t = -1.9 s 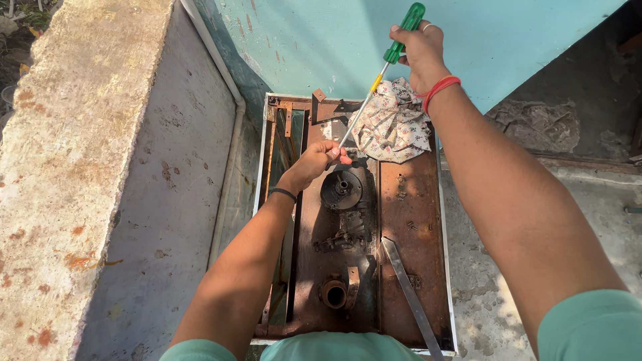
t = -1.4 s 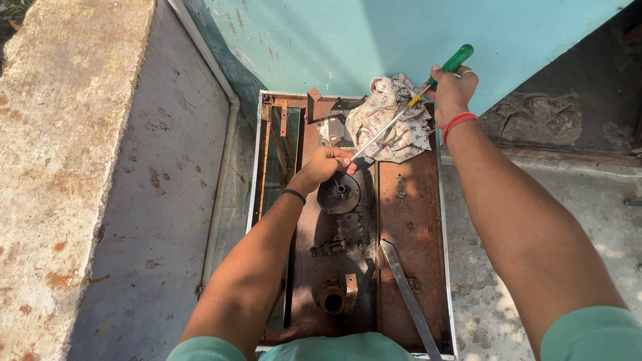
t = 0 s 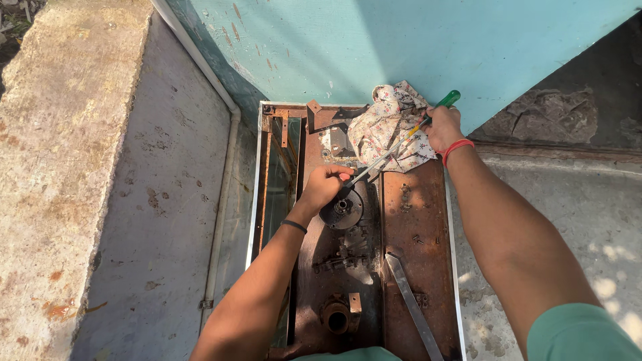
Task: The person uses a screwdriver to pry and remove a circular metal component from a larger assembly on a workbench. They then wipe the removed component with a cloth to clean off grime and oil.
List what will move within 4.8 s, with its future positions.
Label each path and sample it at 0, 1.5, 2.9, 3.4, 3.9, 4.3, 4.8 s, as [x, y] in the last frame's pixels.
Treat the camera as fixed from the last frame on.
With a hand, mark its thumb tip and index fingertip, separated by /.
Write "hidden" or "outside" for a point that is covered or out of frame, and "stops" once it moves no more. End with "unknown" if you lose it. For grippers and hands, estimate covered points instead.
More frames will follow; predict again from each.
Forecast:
green-handled screwdriver: [410, 133] [432, 137] [445, 223] [451, 214] [454, 217] [450, 229] [441, 233]
left hand: [345, 177]/[353, 173] [348, 237]/[330, 171] [353, 235]/[349, 180] [353, 236]/[343, 181] [353, 237]/[342, 182] [352, 238]/[347, 184] [351, 239]/[352, 180]
right hand: [429, 110]/[430, 108] [473, 112]/[474, 116] [491, 220]/[479, 227] [485, 204]/[493, 210] [508, 218]/[506, 218] [528, 232]/[512, 241] [511, 232]/[504, 239]

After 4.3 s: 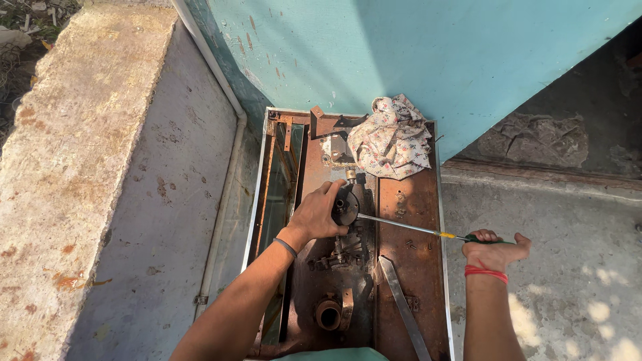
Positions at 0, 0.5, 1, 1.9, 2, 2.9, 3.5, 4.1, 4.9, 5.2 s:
green-handled screwdriver: [441, 234] [433, 238] [434, 232] [427, 244] [430, 245] [412, 264] [425, 246] [481, 256] [414, 210] [408, 212]
left hand: [345, 231]/[343, 180] [344, 231]/[347, 176] [341, 235]/[347, 175] [337, 238]/[348, 179] [337, 238]/[347, 180] [335, 236]/[340, 190] [340, 235]/[338, 194] [342, 233]/[338, 190] [308, 226]/[291, 201] [301, 215]/[289, 201]
right hand: [514, 237]/[499, 245] [500, 239]/[493, 244] [502, 227]/[497, 240] [490, 245]/[487, 257] [497, 248]/[493, 261] [473, 279]/[468, 287] [501, 246]/[497, 259] [584, 280]/[571, 286] [458, 204]/[459, 215] [436, 196]/[451, 198]

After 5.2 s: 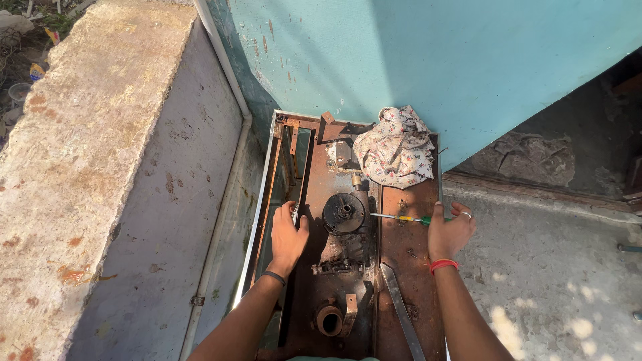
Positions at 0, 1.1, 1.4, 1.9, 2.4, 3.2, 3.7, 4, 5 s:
left hand: [303, 217]/[293, 202] [307, 213]/[291, 214] [307, 214]/[292, 215] [307, 214]/[292, 216] [307, 214]/[292, 215] [308, 216]/[291, 216] [337, 194]/[335, 196] [333, 193]/[339, 194] [341, 204]/[346, 199]
right hand: [435, 203]/[449, 206] [348, 214]/[351, 215] [349, 215]/[351, 218] [346, 214]/[351, 216] [344, 215]/[351, 217] [344, 216]/[351, 218] [346, 218]/[351, 221] [345, 219]/[352, 219] [350, 216]/[353, 221]

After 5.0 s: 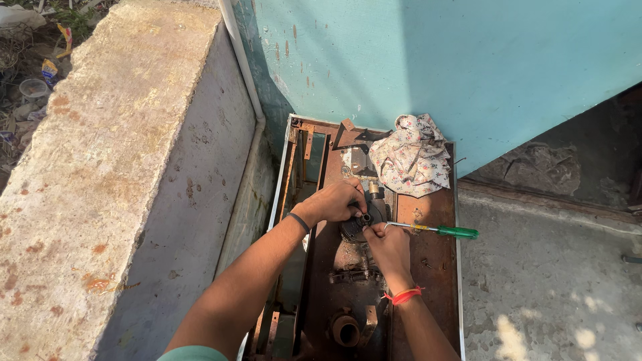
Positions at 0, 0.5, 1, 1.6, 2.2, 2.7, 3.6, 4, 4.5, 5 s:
left hand: [358, 216]/[363, 212] [347, 217]/[365, 207] [373, 235]/[352, 222] [368, 235]/[351, 212] [367, 233]/[346, 200] [354, 221]/[365, 209] [352, 215]/[363, 212] [350, 215]/[365, 210] [358, 220]/[363, 215] [355, 219]/[361, 215]
right hand: [366, 229]/[369, 234] [361, 225]/[372, 212] [361, 210]/[371, 204] [357, 217]/[368, 212] [359, 212]/[361, 213] [372, 233]/[373, 234] [364, 232]/[368, 233] stops

